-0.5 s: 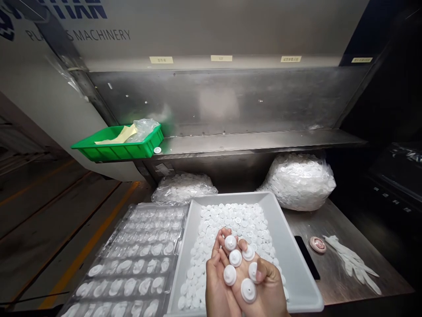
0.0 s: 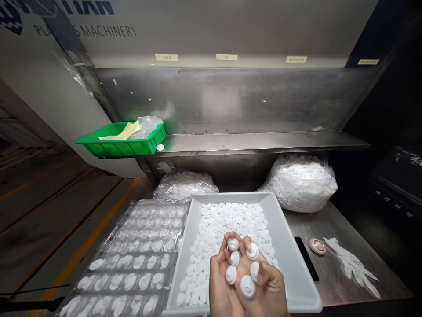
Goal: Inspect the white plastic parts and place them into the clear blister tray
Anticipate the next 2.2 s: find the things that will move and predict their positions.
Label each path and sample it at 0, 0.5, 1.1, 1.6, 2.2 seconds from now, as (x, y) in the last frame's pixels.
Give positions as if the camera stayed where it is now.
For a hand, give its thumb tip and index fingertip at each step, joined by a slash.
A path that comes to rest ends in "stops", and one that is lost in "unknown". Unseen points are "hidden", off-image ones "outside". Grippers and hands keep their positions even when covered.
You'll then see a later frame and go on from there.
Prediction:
handful of white plastic caps: (242, 265) (239, 264) (233, 264) (225, 267) (221, 267)
left hand: (228, 250)/(230, 237) (221, 246)/(222, 235) (229, 248)/(232, 238) (225, 246)/(229, 237) (219, 249)/(225, 238)
right hand: (260, 282)/(255, 255) (250, 283)/(249, 253) (229, 262)/(226, 250) (235, 266)/(230, 252) (228, 277)/(222, 260)

